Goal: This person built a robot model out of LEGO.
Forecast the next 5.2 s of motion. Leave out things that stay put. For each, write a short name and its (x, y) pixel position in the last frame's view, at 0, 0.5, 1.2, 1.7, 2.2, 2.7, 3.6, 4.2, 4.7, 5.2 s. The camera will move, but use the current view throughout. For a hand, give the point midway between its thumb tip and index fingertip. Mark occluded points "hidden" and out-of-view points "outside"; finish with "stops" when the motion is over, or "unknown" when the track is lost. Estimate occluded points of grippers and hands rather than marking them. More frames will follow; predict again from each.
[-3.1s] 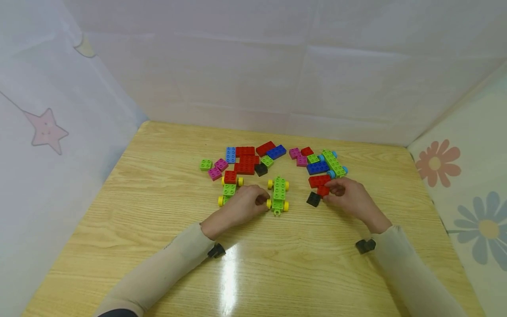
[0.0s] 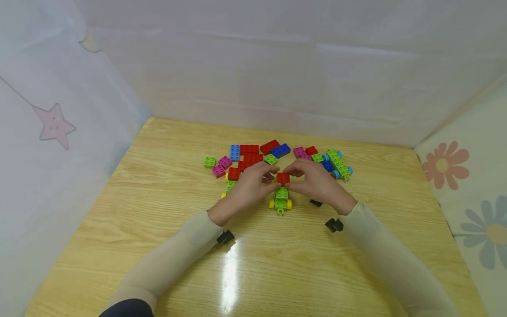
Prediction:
left hand: (273, 179) (275, 179) (275, 180) (275, 181) (275, 181) (275, 181) (274, 176) (262, 173) (219, 153) (210, 155)
right hand: (278, 179) (278, 180) (278, 181) (278, 181) (278, 181) (278, 182) (280, 179) (283, 178) (293, 176) (299, 175)

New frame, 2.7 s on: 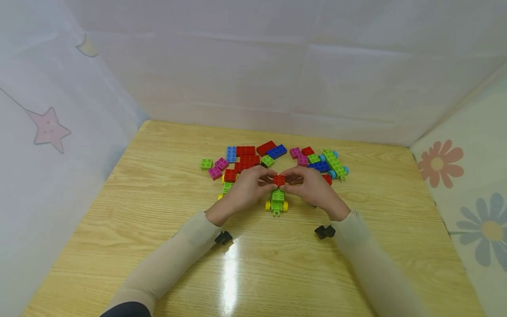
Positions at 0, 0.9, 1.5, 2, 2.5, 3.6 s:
left hand: (271, 182) (270, 177) (258, 174) (215, 155) (206, 157) (235, 151)
right hand: (274, 182) (276, 180) (280, 179) (289, 176) (295, 176) (301, 174)

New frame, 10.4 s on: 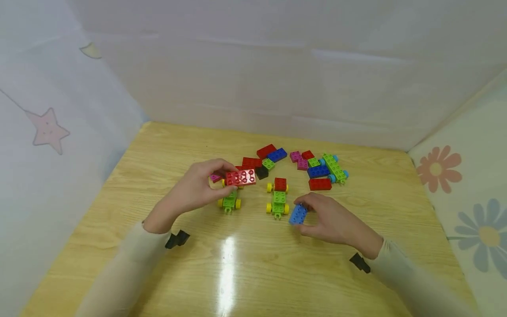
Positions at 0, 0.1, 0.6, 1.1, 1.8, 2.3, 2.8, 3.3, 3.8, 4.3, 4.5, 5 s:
light blue rectangular brick: hidden (299, 218) (302, 228) (303, 229) (305, 231) (306, 230) (307, 230) (307, 231) (305, 233) (300, 233) stops
long red brick: hidden (247, 186) (273, 229) (279, 230) (288, 228) (291, 228) (292, 230) (291, 230) (290, 230) (286, 230) stops

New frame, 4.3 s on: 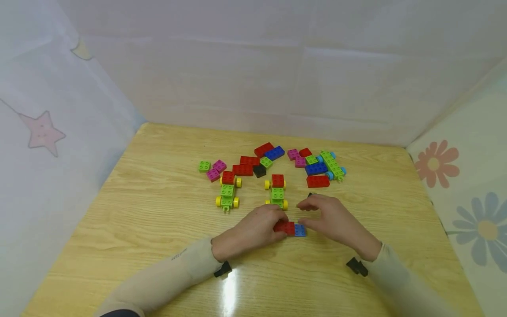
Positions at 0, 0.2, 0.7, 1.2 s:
right hand: (292, 215) (293, 199) (285, 172) (268, 157)

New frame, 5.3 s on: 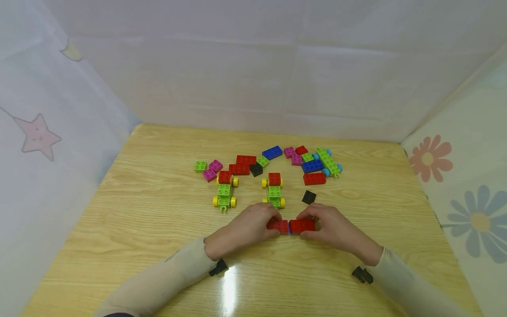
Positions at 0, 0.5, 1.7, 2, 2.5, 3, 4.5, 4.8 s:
long red brick: (278, 226) (278, 227) (278, 227) (278, 227) (275, 226) (277, 226) (242, 171) (240, 171)
long red brick: (303, 226) (301, 227) (300, 227) (300, 227) (301, 227) (302, 229) (268, 173) (266, 172)
left hand: (274, 228) (274, 229) (274, 229) (273, 228) (268, 227) (264, 226) (225, 173) (223, 171)
right hand: (292, 228) (291, 229) (283, 231) (284, 231) (287, 229) (300, 230) (270, 174) (266, 172)

